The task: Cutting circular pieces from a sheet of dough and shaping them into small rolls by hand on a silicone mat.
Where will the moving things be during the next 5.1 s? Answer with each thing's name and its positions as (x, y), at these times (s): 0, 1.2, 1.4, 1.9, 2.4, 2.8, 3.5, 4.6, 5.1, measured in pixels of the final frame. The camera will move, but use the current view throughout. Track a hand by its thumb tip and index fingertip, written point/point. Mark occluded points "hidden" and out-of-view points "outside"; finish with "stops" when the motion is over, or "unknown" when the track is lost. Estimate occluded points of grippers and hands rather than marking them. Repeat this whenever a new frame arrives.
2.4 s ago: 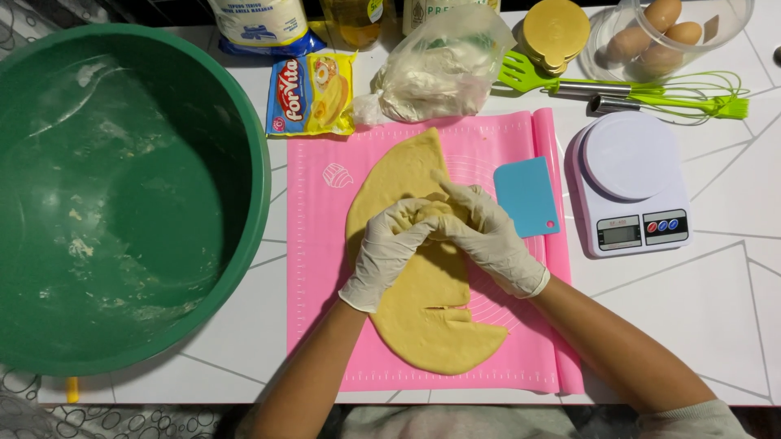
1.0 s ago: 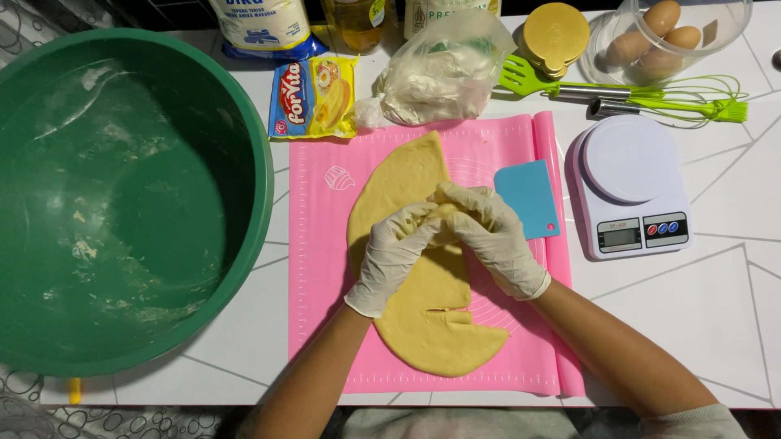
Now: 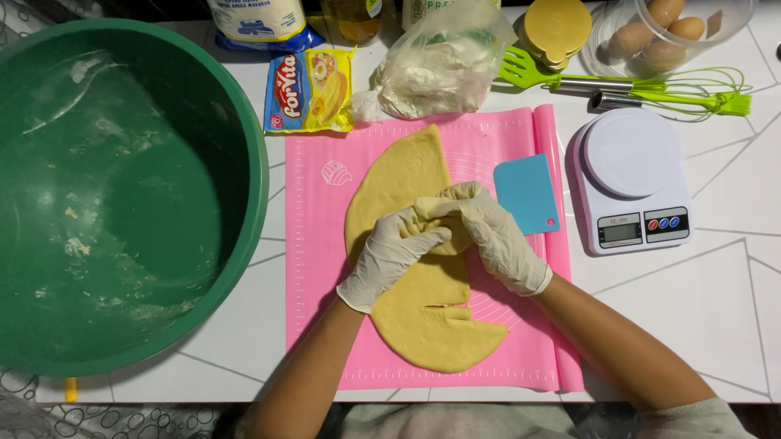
left hand: (470, 230)/(460, 210) (445, 222)/(436, 198) (438, 215)/(433, 203) (439, 217)/(438, 204) (434, 224)/(426, 198) (440, 218)/(433, 201) (448, 219)/(437, 201) (451, 225)/(442, 204) (456, 226)/(449, 208)
right hand: (449, 199)/(434, 196) (439, 200)/(442, 184) (441, 198)/(441, 185) (445, 199)/(445, 185) (444, 197)/(445, 178) (438, 208)/(442, 175) (455, 208)/(448, 177) (458, 201)/(437, 187) (463, 194)/(447, 186)

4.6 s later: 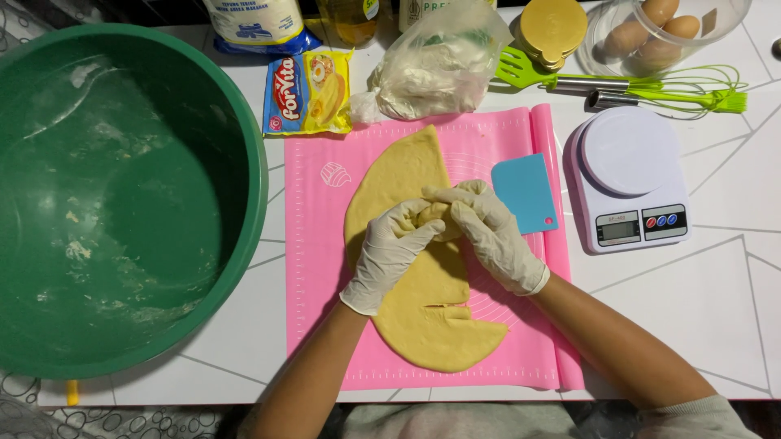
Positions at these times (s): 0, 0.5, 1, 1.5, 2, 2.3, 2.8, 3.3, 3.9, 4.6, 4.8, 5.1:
left hand: (449, 225)/(440, 204) (454, 226)/(447, 208) (438, 214)/(432, 194) (452, 222)/(444, 204) (438, 218)/(431, 197) (442, 212)/(438, 188) (443, 218)/(436, 204) (449, 219)/(444, 201) (441, 208)/(435, 194) (449, 219)/(442, 199) (439, 212)/(435, 195) (446, 216)/(434, 199)
right hand: (456, 201)/(435, 187) (461, 194)/(445, 186) (432, 211)/(436, 176) (455, 204)/(451, 182) (441, 211)/(441, 190) (424, 211)/(429, 181) (429, 213)/(432, 178) (441, 208)/(444, 179) (431, 214)/(438, 180) (441, 208)/(444, 186) (438, 206)/(440, 180) (433, 206)/(439, 179)

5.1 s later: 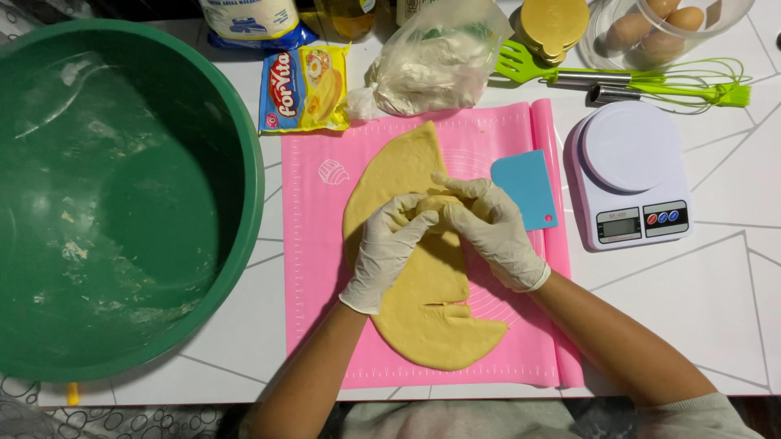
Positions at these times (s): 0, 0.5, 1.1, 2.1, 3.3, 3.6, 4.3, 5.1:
right hand: (431, 205)/(437, 177) (447, 208)/(449, 183) (447, 200)/(446, 187) (438, 203)/(444, 176) (442, 203)/(448, 197) (432, 208)/(435, 209) (442, 197)/(441, 196) (430, 205)/(435, 180)

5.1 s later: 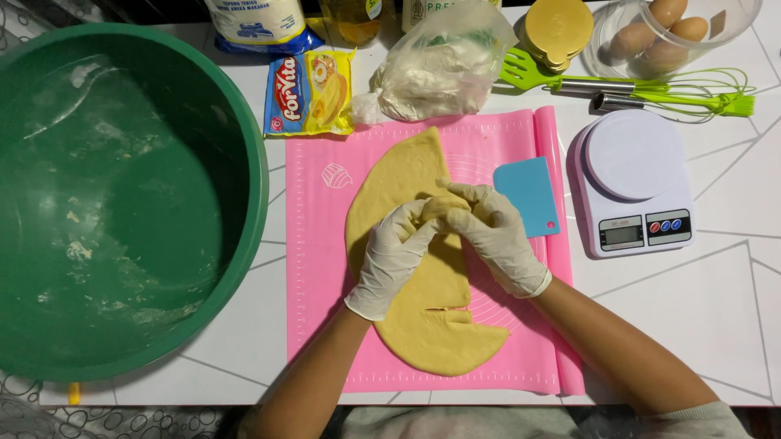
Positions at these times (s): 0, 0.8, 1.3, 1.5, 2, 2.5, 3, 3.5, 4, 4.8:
small ball of yellow dough: (444, 211) (438, 214) (445, 227) (442, 226) (442, 222) (445, 227) (442, 223) stops
left hand: (442, 223)/(432, 206) (441, 219)/(434, 204) (444, 225)/(442, 214) (444, 225)/(444, 213) (451, 225)/(443, 213) (443, 225)/(437, 213) (454, 231)/(443, 213) (440, 223)/(432, 208) (447, 229)/(434, 211) (459, 224)/(449, 204)
right hand: (431, 212)/(437, 187) (446, 213)/(445, 183) (455, 212)/(441, 201) (447, 215)/(438, 195) (458, 205)/(443, 197) (473, 206)/(441, 191) (455, 208)/(447, 201) (447, 210)/(443, 203) (446, 204)/(440, 196) (435, 215)/(438, 193)

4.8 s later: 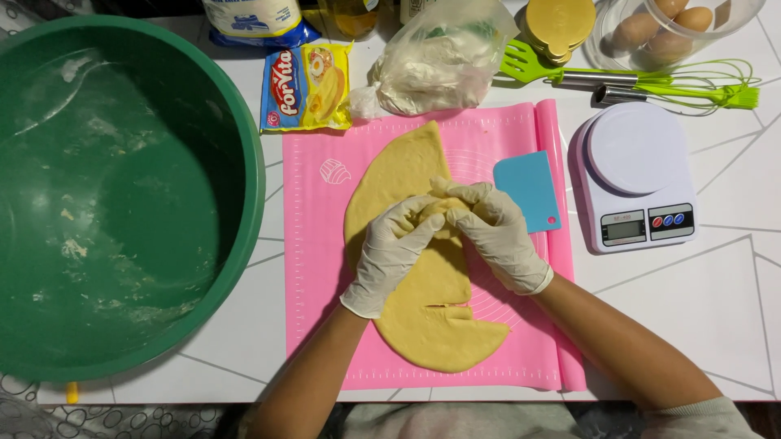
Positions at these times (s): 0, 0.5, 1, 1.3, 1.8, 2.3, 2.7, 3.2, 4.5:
left hand: (459, 220)/(449, 199) (435, 215)/(428, 195) (427, 206)/(431, 190) (427, 206)/(428, 180) (405, 208)/(406, 203) (444, 214)/(439, 202) (442, 214)/(440, 205) (449, 220)/(443, 210) (444, 226)/(439, 205)
right hand: (435, 210)/(439, 187) (437, 208)/(439, 179) (433, 207)/(437, 181) (434, 215)/(443, 179) (450, 207)/(448, 174) (442, 208)/(442, 185) (455, 208)/(446, 197) (447, 205)/(438, 205) (440, 210)/(439, 212)

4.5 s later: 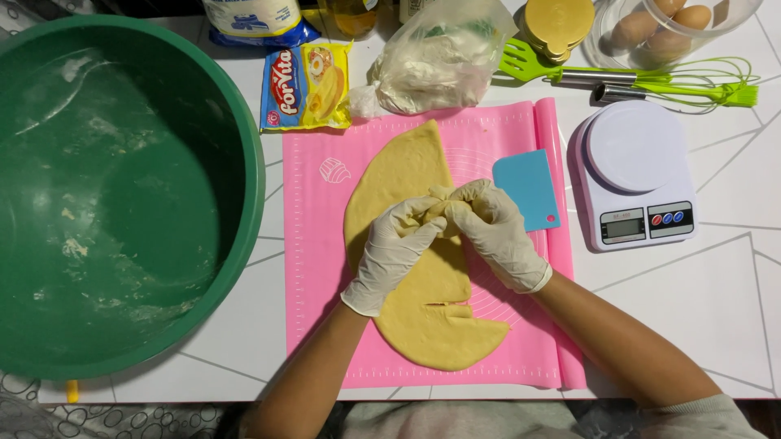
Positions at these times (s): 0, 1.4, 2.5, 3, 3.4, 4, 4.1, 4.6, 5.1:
small ball of yellow dough: (442, 213) (445, 205) (433, 210) (443, 216) (444, 215) (440, 205) (443, 200) (488, 217) (473, 220)
left hand: (444, 224)/(438, 203) (447, 219)/(431, 197) (427, 202)/(425, 187) (450, 214)/(442, 195) (448, 215)/(441, 195) (438, 209)/(431, 186) (435, 206)/(429, 184) (409, 195)/(412, 182) (475, 217)/(472, 194)
right hand: (439, 207)/(439, 210) (437, 210)/(443, 179) (439, 210)/(438, 175) (446, 201)/(447, 183) (446, 198)/(444, 187) (435, 207)/(438, 174) (441, 197)/(448, 167) (490, 207)/(491, 191) (505, 202)/(512, 159)

